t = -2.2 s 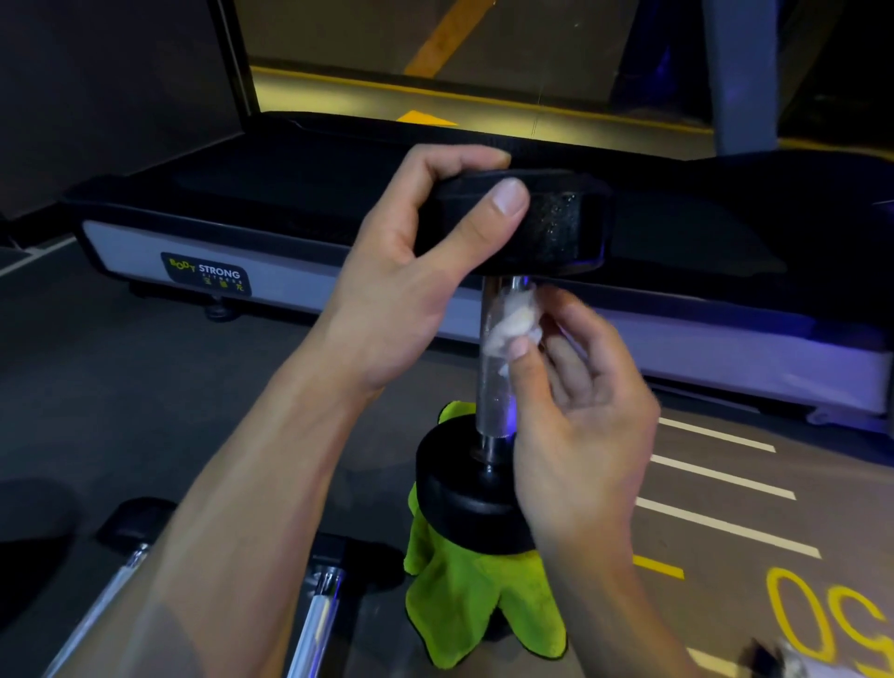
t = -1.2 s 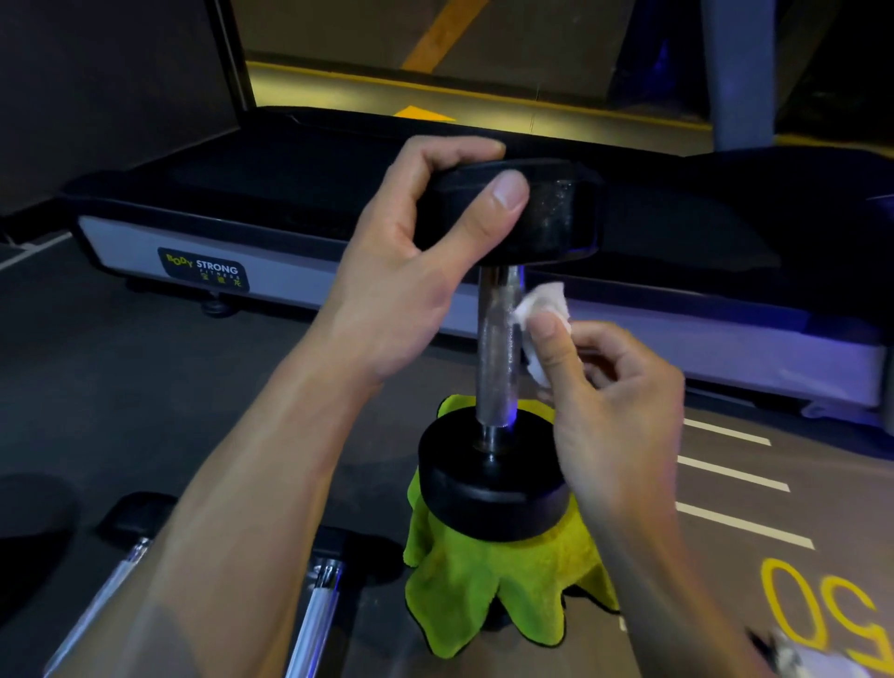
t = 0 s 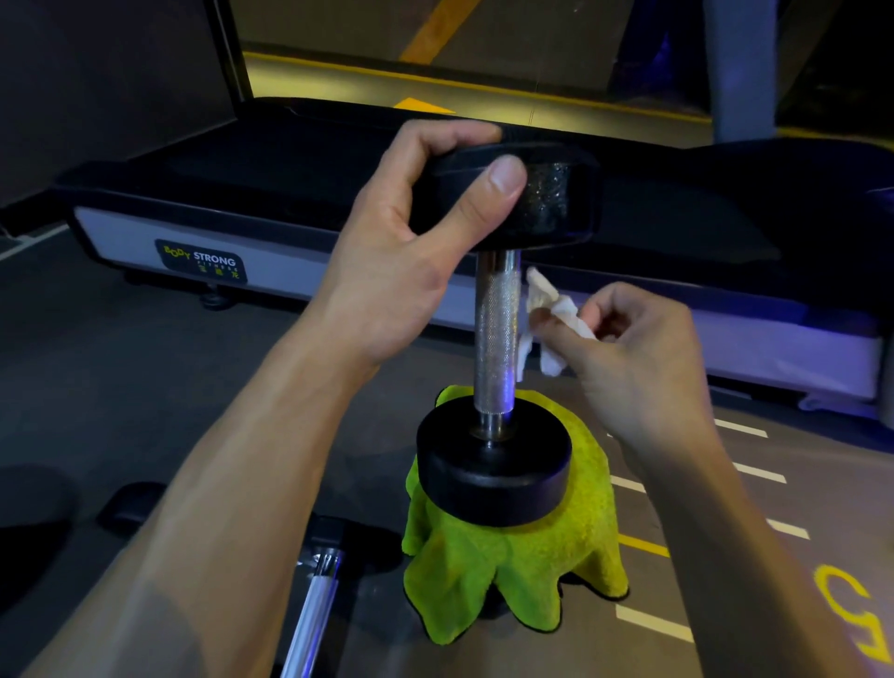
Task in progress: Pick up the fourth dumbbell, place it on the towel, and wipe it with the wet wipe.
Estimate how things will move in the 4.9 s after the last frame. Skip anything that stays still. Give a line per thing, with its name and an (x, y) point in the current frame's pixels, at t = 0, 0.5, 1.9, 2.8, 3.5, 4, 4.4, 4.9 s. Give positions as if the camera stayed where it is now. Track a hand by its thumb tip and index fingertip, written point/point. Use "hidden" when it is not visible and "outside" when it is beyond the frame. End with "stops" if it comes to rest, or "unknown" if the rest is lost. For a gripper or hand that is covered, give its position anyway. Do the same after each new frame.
black dumbbell with chrome handle: (497, 333) (497, 333) (490, 335) (497, 338) (499, 340) (499, 346) (496, 347) (509, 355)
white wet wipe: (550, 319) (534, 314) (492, 272) (504, 296) (497, 312) (490, 404) (487, 396) (480, 391)
left hand: (501, 173)/(495, 146) (500, 174)/(494, 144) (501, 174)/(494, 140) (514, 177)/(505, 145) (528, 177)/(511, 144) (519, 181)/(507, 147) (512, 183)/(499, 150) (550, 196)/(532, 158)
right hand: (538, 307)/(575, 342) (526, 267)/(521, 301) (471, 266)/(457, 270) (506, 272)/(485, 329) (478, 304)/(473, 306) (479, 450)/(462, 387) (450, 396)/(469, 375) (557, 274)/(479, 401)

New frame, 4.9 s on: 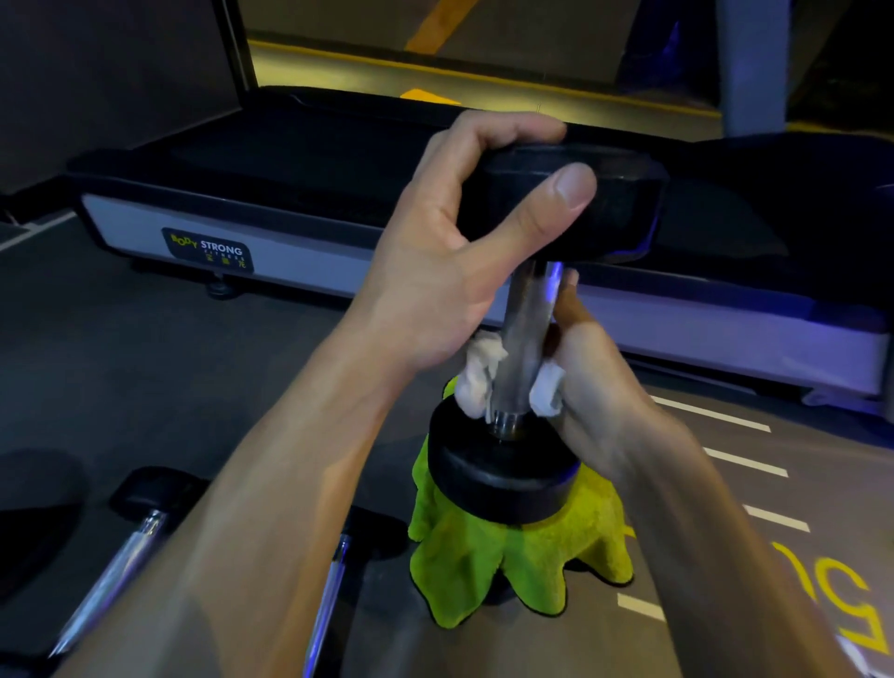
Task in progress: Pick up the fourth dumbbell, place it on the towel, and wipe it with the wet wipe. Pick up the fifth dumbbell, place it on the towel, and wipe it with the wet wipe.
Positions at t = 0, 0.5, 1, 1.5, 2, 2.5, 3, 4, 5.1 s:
black dumbbell with chrome handle: (524, 340) (519, 329) (512, 328) (518, 333) (521, 336) (516, 335) (512, 333) (277, 412) outside
white wet wipe: (492, 377) (502, 385) (495, 404) (507, 366) (524, 315) (546, 283) (498, 396) (405, 436) outside
left hand: (569, 181)/(551, 144) (562, 163)/(535, 136) (543, 168)/(520, 138) (552, 173)/(528, 139) (564, 172)/(538, 139) (556, 170)/(531, 137) (545, 170)/(523, 135) (270, 365)/(316, 379) outside
right hand: (571, 261)/(490, 387) (486, 414)/(490, 359) (480, 410)/(488, 387) (492, 352)/(479, 340) (515, 318)/(496, 292) (531, 255)/(505, 333) (494, 400)/(486, 368) (410, 447)/(383, 406) outside

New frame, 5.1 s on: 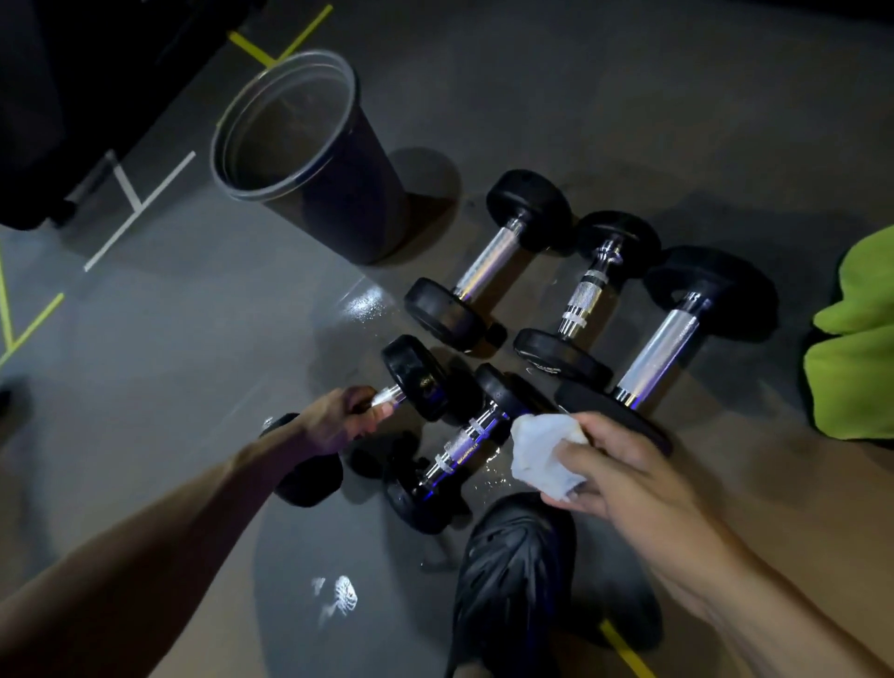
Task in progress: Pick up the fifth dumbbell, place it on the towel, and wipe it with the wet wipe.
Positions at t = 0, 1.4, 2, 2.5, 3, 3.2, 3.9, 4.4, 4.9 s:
black dumbbell with chrome handle: (360, 417) (390, 409) (390, 409) hidden hidden hidden hidden hidden hidden
black dumbbell with chrome handle: (489, 261) (488, 267) (787, 51) hidden hidden hidden hidden hidden hidden
white wet wipe: (548, 453) (641, 347) outside hidden hidden hidden hidden hidden hidden
left hand: (394, 405)/(370, 424) (514, 231)/(518, 246) outside unknown
right hand: (547, 448)/(531, 433) (644, 329)/(638, 309) outside unknown

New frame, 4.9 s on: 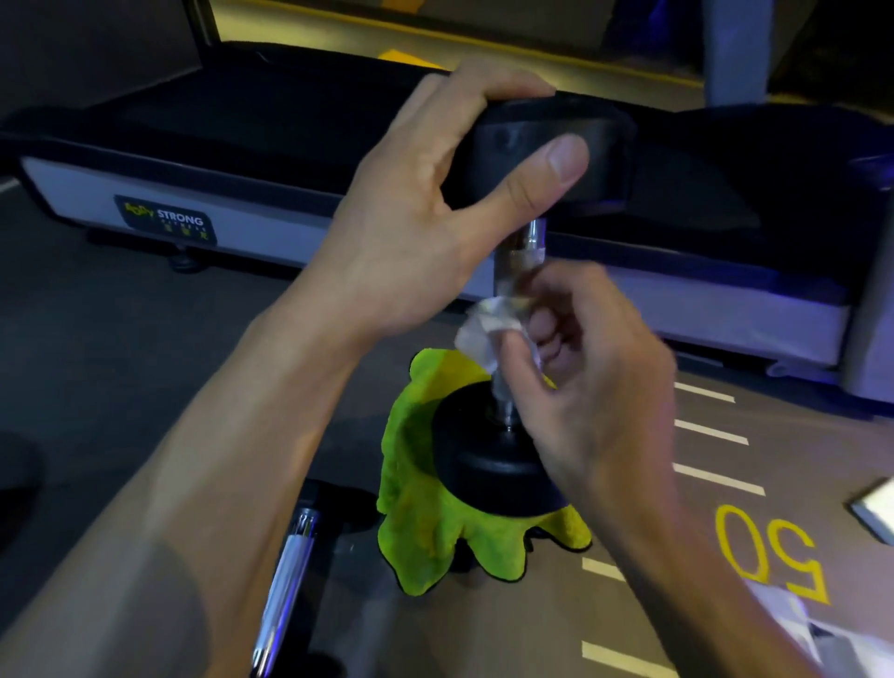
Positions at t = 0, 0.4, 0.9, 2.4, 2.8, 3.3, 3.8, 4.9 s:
black dumbbell with chrome handle: (517, 308) (521, 305) (516, 303) (521, 308) (495, 308) (487, 316) (501, 327) (498, 336)
white wet wipe: (493, 333) (494, 379) (507, 325) (513, 245) (496, 253) (480, 340) (465, 339) (485, 433)
left hand: (564, 142)/(547, 97) (570, 138)/(557, 96) (478, 79)/(543, 95) (519, 74)/(561, 93) (485, 114)/(488, 96) (474, 133)/(484, 109) (501, 142)/(510, 118) (525, 148)/(493, 133)
right hand: (506, 344)/(513, 315) (507, 377)/(498, 374) (522, 373)/(503, 331) (517, 350)/(514, 253) (498, 345)/(501, 269) (504, 369)/(482, 330) (484, 389)/(457, 364) (533, 436)/(483, 444)

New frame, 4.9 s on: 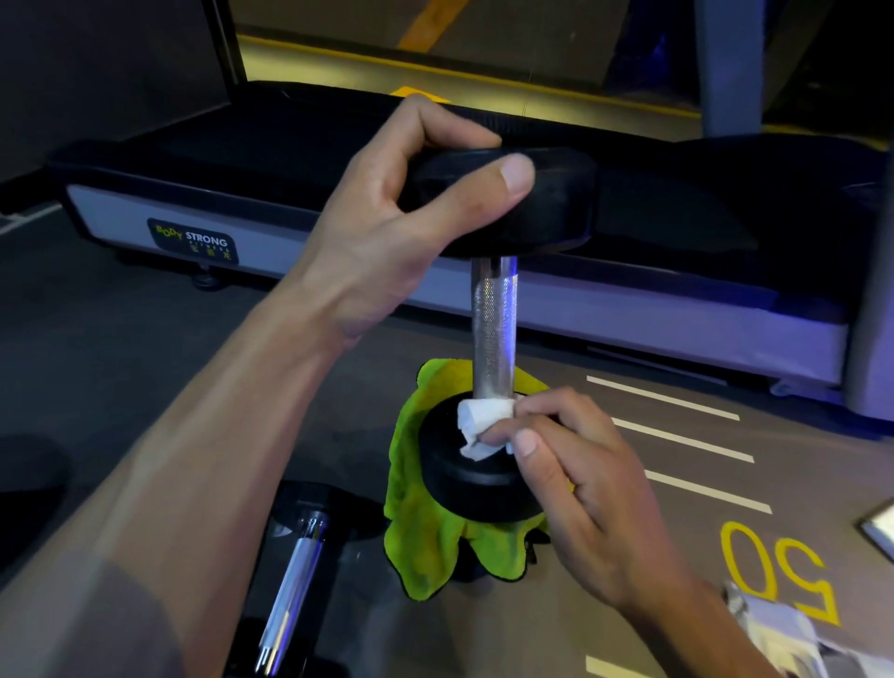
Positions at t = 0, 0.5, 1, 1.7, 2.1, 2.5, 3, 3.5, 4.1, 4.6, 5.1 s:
black dumbbell with chrome handle: (494, 333) (495, 331) (494, 328) (489, 325) (480, 331) (470, 340) (449, 320) (436, 316) (423, 324) (428, 335) (437, 353)
white wet wipe: (485, 425) (486, 374) (480, 361) (470, 321) (516, 279) (482, 286) (443, 387) (432, 419) (439, 424) (450, 431) (457, 444)
left hand: (514, 174)/(490, 162) (517, 183)/(492, 163) (510, 161)/(489, 158) (507, 160)/(483, 156) (521, 164)/(473, 157) (500, 168)/(467, 158) (433, 149)/(405, 152) (419, 146)/(387, 155) (432, 184)/(391, 152) (445, 199)/(403, 158) (468, 215)/(425, 163)
right hand: (528, 426)/(484, 436) (519, 387)/(481, 387) (501, 397)/(475, 384) (465, 398)/(477, 332) (514, 337)/(530, 295) (490, 325)/(495, 296) (465, 399)/(438, 400) (444, 425)/(427, 431) (432, 419)/(464, 442) (452, 442)/(480, 444) (447, 451)/(496, 448)

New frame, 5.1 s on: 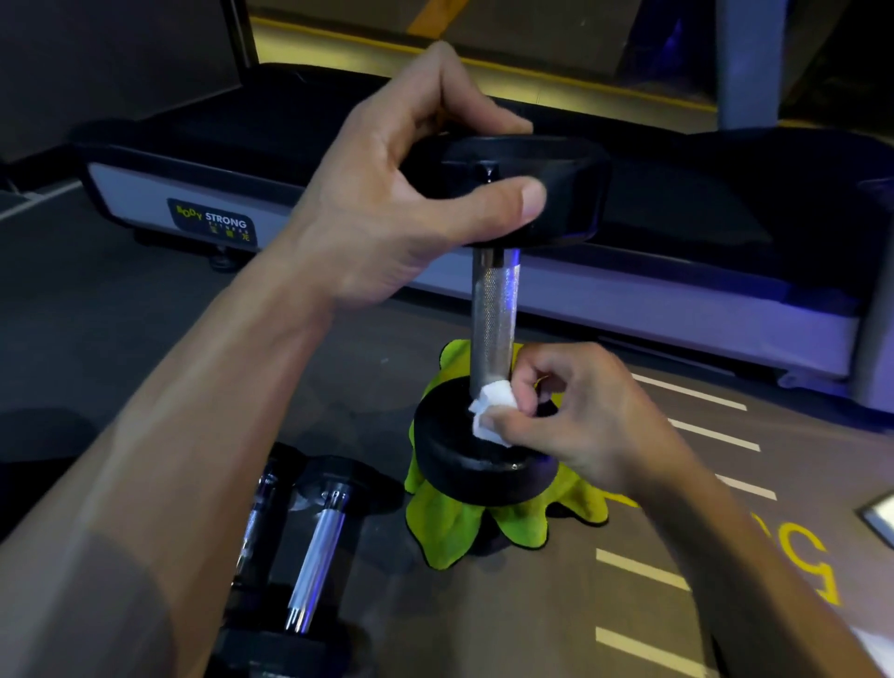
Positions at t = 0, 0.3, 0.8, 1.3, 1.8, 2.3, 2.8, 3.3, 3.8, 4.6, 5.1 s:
black dumbbell with chrome handle: (493, 319) (485, 314) (486, 312) (483, 307) (486, 308) (482, 306) (479, 302) (481, 308) (477, 305) (476, 312) (483, 297)
white wet wipe: (494, 412) (559, 377) (485, 406) (515, 294) (495, 285) (493, 251) (489, 284) (484, 256) (469, 391) stops
left hand: (531, 187)/(492, 137) (509, 172)/(479, 145) (504, 176)/(482, 138) (502, 159)/(479, 129) (501, 165)/(477, 136) (496, 164)/(475, 133) (491, 156)/(471, 130) (492, 166)/(470, 132) (486, 169)/(465, 138) (509, 194)/(463, 123) (534, 202)/(465, 126)
right hand: (485, 419)/(532, 416) (552, 382)/(573, 374) (494, 412)/(471, 404) (543, 302)/(535, 293) (528, 301)/(514, 295) (480, 358)/(488, 266) (481, 370)/(474, 297) (497, 322)/(498, 269) (474, 399)/(474, 411) (485, 397)/(478, 356) (453, 402)/(448, 386)

